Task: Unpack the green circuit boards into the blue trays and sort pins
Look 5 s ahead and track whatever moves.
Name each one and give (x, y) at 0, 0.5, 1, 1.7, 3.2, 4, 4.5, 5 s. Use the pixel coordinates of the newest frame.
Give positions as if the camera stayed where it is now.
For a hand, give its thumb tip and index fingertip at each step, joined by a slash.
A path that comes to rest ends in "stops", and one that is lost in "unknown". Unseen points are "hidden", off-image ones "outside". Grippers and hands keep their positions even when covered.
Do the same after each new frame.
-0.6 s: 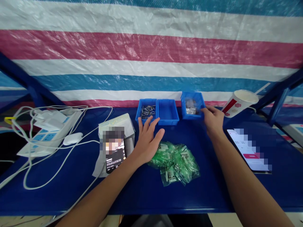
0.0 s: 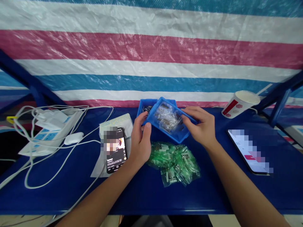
blue plastic tray: (169, 120) (164, 125) (165, 127) (161, 129) (197, 104) (190, 109) (187, 111) (187, 110)
bunch of small clear bags: (167, 118) (163, 128) (166, 133) stops
left hand: (149, 123)/(148, 113) (148, 125)/(146, 114) (149, 127)/(148, 120) (145, 127)/(143, 128) (156, 131)/(154, 118) (163, 131)/(160, 123) (159, 123)/(158, 117) (154, 121)/(156, 122)
right hand: (184, 116)/(179, 112) (172, 124)/(168, 118) (180, 115)/(174, 114) (178, 129)/(169, 127) (219, 104)/(204, 103) unknown

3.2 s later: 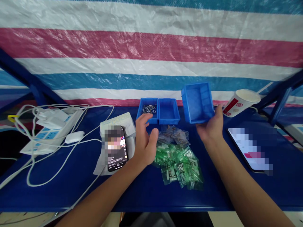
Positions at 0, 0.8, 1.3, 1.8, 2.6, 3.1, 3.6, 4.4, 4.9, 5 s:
blue plastic tray: (197, 103) (191, 108) (187, 110) stops
blue plastic tray: (148, 110) (148, 110) (148, 108) (147, 108) (194, 117) (214, 128) (203, 126) (194, 122) (201, 112) (202, 111)
heap of metal pins: (149, 110) (149, 110) (149, 109) (148, 109) (193, 117) (209, 130) (193, 129) (188, 133) stops
left hand: (157, 129)/(154, 117) (163, 129)/(160, 121) (159, 122)/(159, 115) (154, 120)/(156, 121) (193, 141)/(197, 137) (170, 172)/(169, 148) (173, 177)/(173, 149) (174, 175)/(173, 149) (176, 174)/(175, 143) (179, 163)/(174, 131)

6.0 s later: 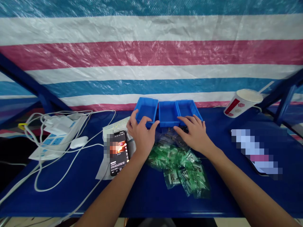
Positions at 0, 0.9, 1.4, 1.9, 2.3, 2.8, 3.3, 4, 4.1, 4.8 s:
left hand: (157, 121)/(151, 123) (156, 126)/(156, 121) (161, 128)/(163, 121) (161, 125)/(163, 120) (162, 126)/(161, 122) (163, 132)/(169, 132) (163, 130)/(166, 132) (167, 132)/(169, 134) stops
right hand: (173, 128)/(176, 119) (173, 128)/(176, 120) (175, 128)/(176, 121) (175, 127)/(178, 115) (176, 128)/(178, 124) (167, 158)/(168, 141) (170, 138)/(167, 136) (171, 138)/(171, 143) (171, 137)/(171, 142) (175, 126)/(173, 126)

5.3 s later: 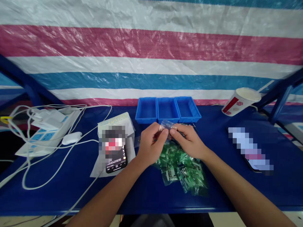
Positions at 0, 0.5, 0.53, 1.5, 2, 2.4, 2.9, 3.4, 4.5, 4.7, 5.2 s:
small clear plastic bag: (167, 125) (168, 125) (168, 125) (167, 125) (168, 126) (169, 129) (170, 129) (173, 134) (171, 136) (171, 136) (173, 133)
left hand: (167, 129)/(163, 140) (168, 130)/(168, 140) (168, 130)/(168, 140) (165, 129)/(162, 140) (167, 129)/(163, 141) (168, 131)/(168, 140) (169, 131)/(170, 137) (166, 132)/(172, 131) (169, 132)/(164, 143) (169, 131)/(165, 142) (164, 126)/(164, 137)
right hand: (170, 132)/(172, 141) (170, 132)/(171, 141) (170, 132)/(170, 142) (169, 133)/(171, 140) (170, 133)/(173, 141) (171, 133)/(174, 143) (172, 132)/(174, 141) (174, 124)/(179, 142) (171, 132)/(178, 142) (172, 132)/(178, 142) (176, 126)/(180, 134)

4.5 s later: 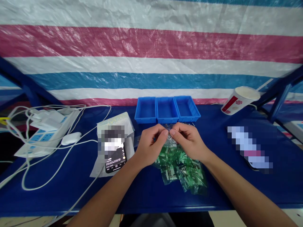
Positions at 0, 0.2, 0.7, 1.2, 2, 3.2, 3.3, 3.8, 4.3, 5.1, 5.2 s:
small clear plastic bag: (169, 136) (169, 135) (171, 132) (186, 108) stops
single metal pin: hidden hidden hidden hidden hidden hidden hidden (172, 128) (171, 126) (177, 122) (173, 122)
left hand: (168, 131)/(163, 142) (168, 131)/(164, 142) (163, 125)/(163, 137) (166, 127)/(164, 136) (166, 128)/(164, 136) (170, 134)/(171, 137) (170, 134)/(172, 138) (170, 134)/(171, 135) (164, 128)/(166, 130) (164, 127)/(165, 135) (162, 127)/(164, 134)
right hand: (170, 131)/(177, 141) (171, 131)/(177, 141) (175, 126)/(179, 133) (183, 116)/(182, 120) (181, 125)/(186, 131) (176, 125)/(183, 139) (177, 124)/(183, 138) (174, 125)/(179, 136) (177, 124)/(178, 130) (179, 113)/(185, 124) (173, 113)/(180, 123)

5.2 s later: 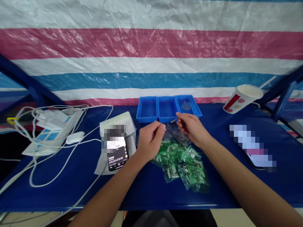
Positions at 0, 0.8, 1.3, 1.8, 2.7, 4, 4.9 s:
left hand: (163, 126)/(164, 133) (152, 118)/(158, 128) (157, 121)/(162, 131) (163, 124)/(162, 128) (163, 124)/(164, 132) (166, 127)/(163, 138) (166, 127)/(165, 133)
right hand: (173, 112)/(180, 122) (175, 131)/(170, 128) (172, 125)/(170, 126) (171, 119)/(169, 122) (168, 123)/(170, 131) (169, 126)/(172, 136) (169, 126)/(176, 136)

